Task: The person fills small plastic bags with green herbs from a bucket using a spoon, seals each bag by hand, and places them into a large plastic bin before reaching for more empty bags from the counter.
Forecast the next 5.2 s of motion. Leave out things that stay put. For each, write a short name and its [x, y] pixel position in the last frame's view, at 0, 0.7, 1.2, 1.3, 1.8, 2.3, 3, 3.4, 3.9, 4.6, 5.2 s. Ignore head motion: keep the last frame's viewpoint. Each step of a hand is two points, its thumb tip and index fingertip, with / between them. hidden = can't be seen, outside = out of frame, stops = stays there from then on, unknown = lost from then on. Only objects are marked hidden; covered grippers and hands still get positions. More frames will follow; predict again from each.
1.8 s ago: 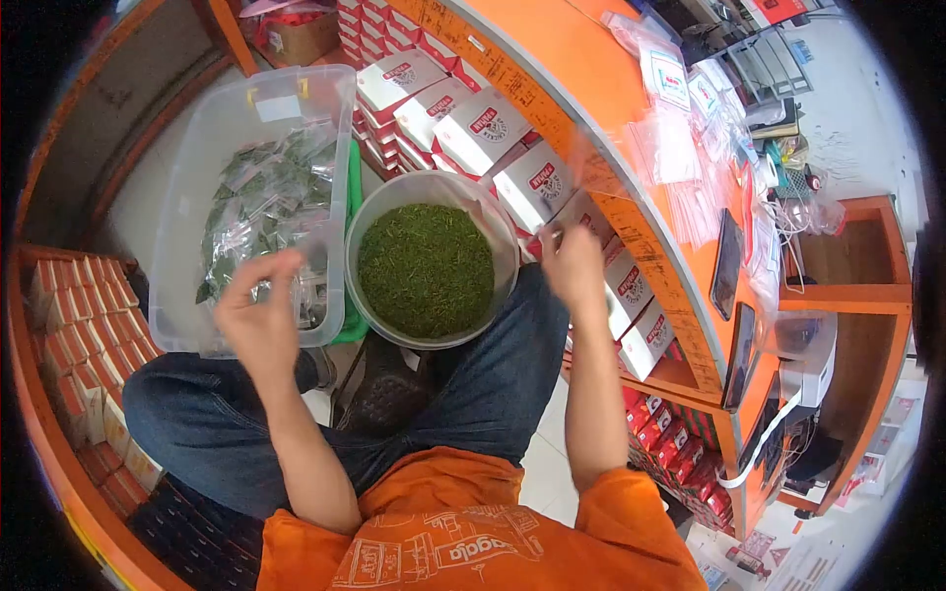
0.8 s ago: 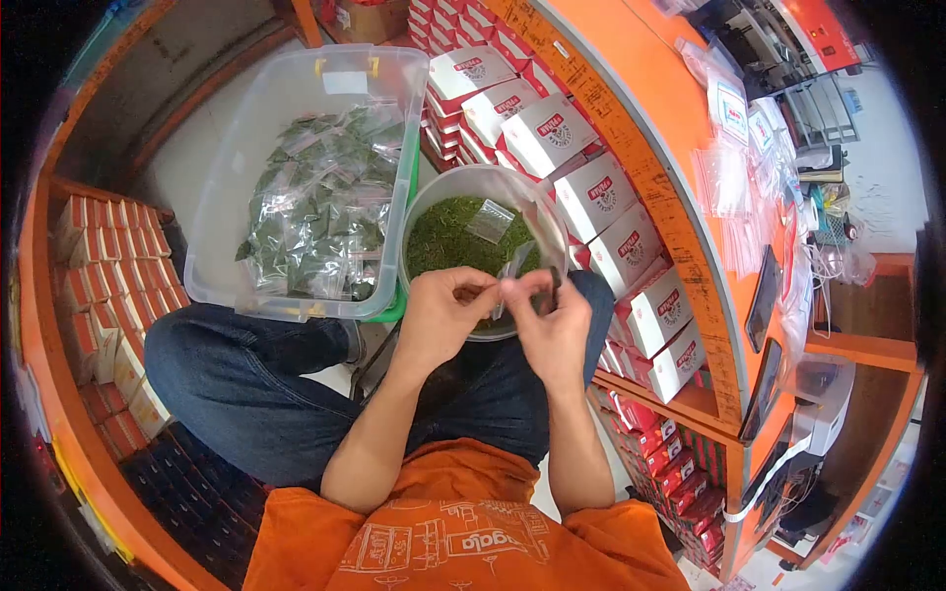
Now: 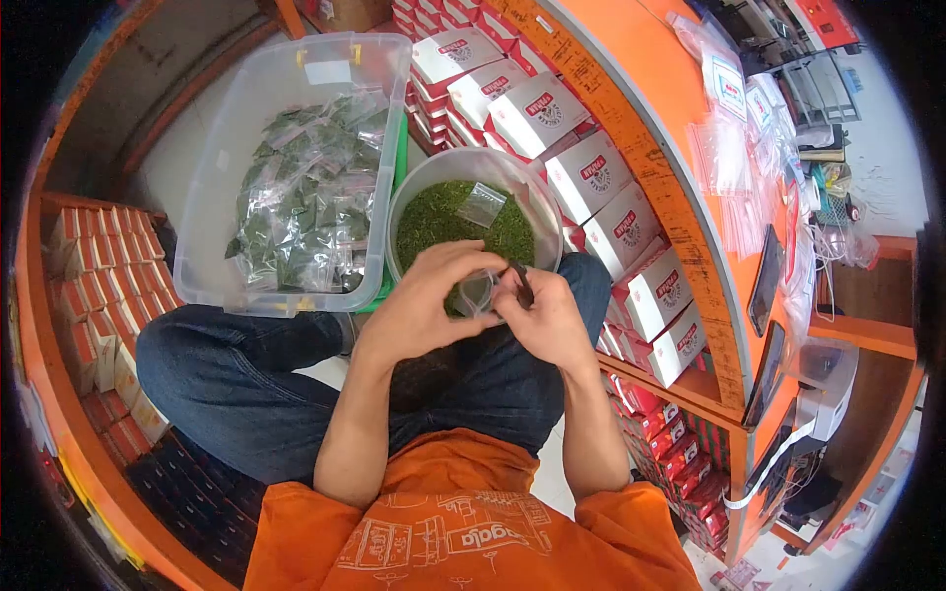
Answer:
black long-handled spoon: [523, 287] [491, 283] [572, 276] [576, 280] [491, 236] [504, 239] [513, 277] [527, 284] [533, 274] [507, 256] [523, 251]
small clear zip bag: [476, 293] [417, 250] [456, 258] [456, 259] [451, 257] [447, 253] [429, 238] [460, 249] [467, 266] [448, 269] [282, 191]
left hand: [487, 324]/[494, 268] [435, 268]/[414, 210] [474, 275]/[458, 231] [473, 276]/[457, 232] [480, 281]/[449, 227] [465, 272]/[441, 230] [446, 262]/[428, 198] [467, 277]/[452, 206] [449, 269]/[463, 214] [460, 252]/[461, 247] [270, 209]/[260, 202]
right hand: [499, 295]/[506, 300] [472, 285]/[468, 287] [603, 269]/[578, 269] [612, 282]/[586, 276] [481, 241]/[465, 255] [488, 238]/[482, 250] [517, 272]/[503, 274] [536, 304]/[531, 293] [503, 273]/[499, 272] [470, 253]/[472, 253] [476, 214]/[482, 217]

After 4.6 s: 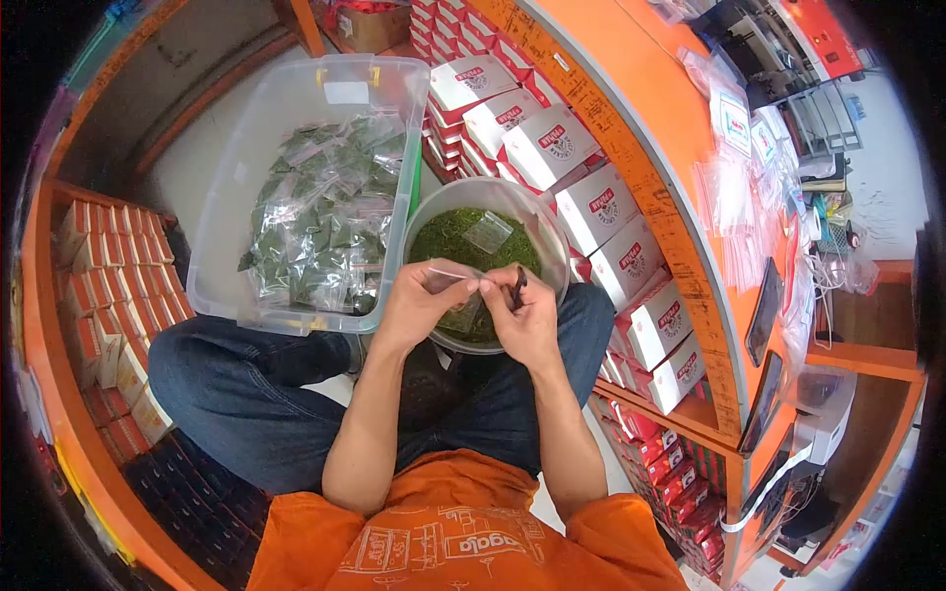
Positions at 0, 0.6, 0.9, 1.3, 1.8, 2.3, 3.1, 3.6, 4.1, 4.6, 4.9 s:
black long-handled spoon: [517, 288] [531, 280] [525, 230] [546, 277] [544, 278] [504, 301] [502, 283] [482, 305] [527, 301] [540, 325] [528, 313]
small clear zip bag: [461, 298] [304, 215] hidden hidden hidden hidden hidden hidden hidden hidden hidden
small clear zip bag: [489, 232] [487, 228] [485, 231] [498, 263] [495, 263] [459, 267] [452, 290] [397, 251] [461, 278] [471, 286] [469, 312]
left hand: [473, 282]/[473, 277] [292, 231]/[282, 223] [418, 248]/[404, 229] [467, 273]/[474, 266] [467, 278]/[473, 276] [474, 297]/[470, 293] [466, 314]/[464, 260] [427, 277]/[392, 212] [472, 305]/[458, 230] [467, 293]/[475, 258] [479, 308]/[482, 299]
right hand: [483, 284]/[485, 284] [486, 242]/[491, 245] [500, 233]/[502, 236] [533, 257]/[524, 265] [519, 268]/[511, 276] [478, 296]/[485, 294] [486, 286]/[486, 288] [464, 310]/[459, 312] [543, 329]/[540, 316] [519, 331]/[516, 328] [497, 312]/[501, 312]

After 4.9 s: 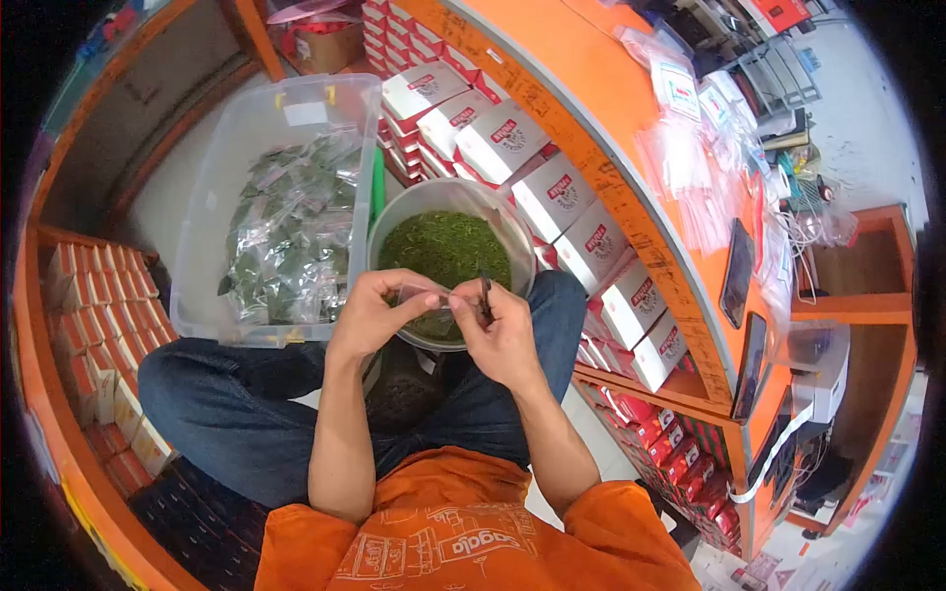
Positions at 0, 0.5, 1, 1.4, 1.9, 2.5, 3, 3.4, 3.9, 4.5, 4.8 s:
black long-handled spoon: [485, 298] [484, 313] [585, 271] [557, 266] [492, 255] [473, 282] [496, 279] [482, 291] [470, 289] [470, 301] [485, 305]
small clear zip bag: [429, 304] [426, 302] [288, 222] hidden hidden hidden hidden hidden hidden hidden hidden
small clear zip bag: hidden hidden hidden hidden [468, 284] [420, 264] [440, 270] [457, 293] [445, 279] [452, 296] [463, 302]
left hand: [438, 300]/[440, 291] [444, 306]/[441, 299] [267, 249]/[263, 245] [259, 244]/[247, 232] [448, 289]/[455, 285] [442, 297]/[441, 297] [454, 312]/[449, 308] [445, 313]/[449, 293] [445, 301]/[448, 297] [450, 305]/[440, 306] [459, 313]/[446, 317]
right hand: [454, 301]/[459, 301] [454, 306]/[459, 300] [595, 227]/[599, 226] [579, 210]/[583, 206] [472, 294]/[462, 295] [439, 286]/[447, 285] [456, 293]/[458, 300] [454, 301]/[456, 310] [451, 294]/[460, 300] [463, 310]/[475, 313] [464, 313]/[472, 317]

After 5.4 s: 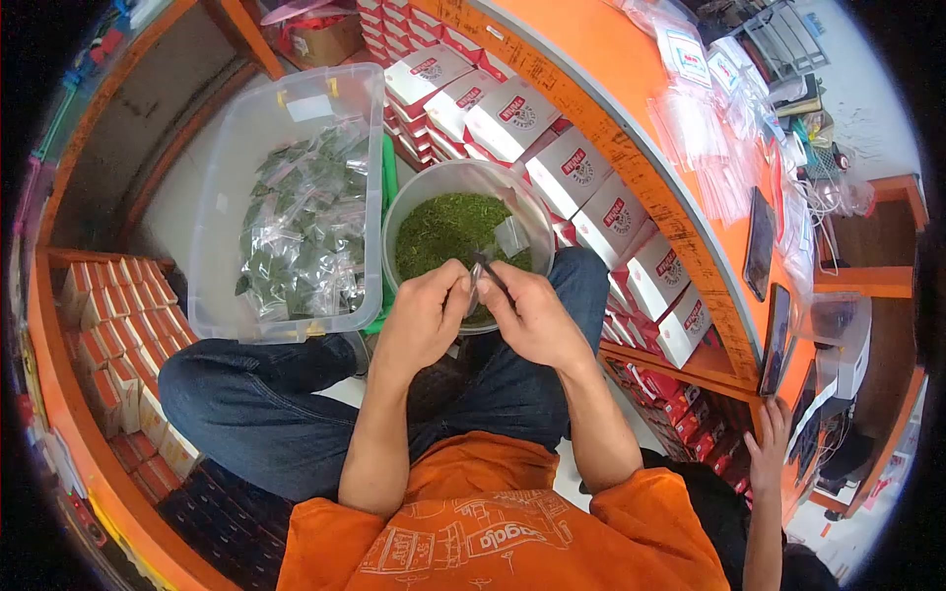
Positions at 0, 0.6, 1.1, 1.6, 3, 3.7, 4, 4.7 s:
black long-handled spoon: [494, 276] [495, 288] [466, 295] [520, 292] [483, 244] [483, 247] [446, 265] [537, 269]
small clear zip bag: [475, 287] [479, 287] [473, 270] [475, 315] [460, 278] [377, 247] [340, 237] [423, 254]
left hand: [472, 281]/[463, 287] [458, 286]/[449, 283] [453, 295]/[455, 274] [489, 352]/[494, 264] [464, 302]/[453, 238] [400, 266]/[367, 215] [378, 253]/[325, 202] [437, 274]/[419, 221]
right hand: [481, 290]/[488, 290] [495, 301]/[505, 300] [484, 309]/[498, 301] [502, 310]/[505, 314] [463, 278]/[471, 284] [472, 246]/[472, 250] [440, 264]/[436, 257] [540, 265]/[527, 259]

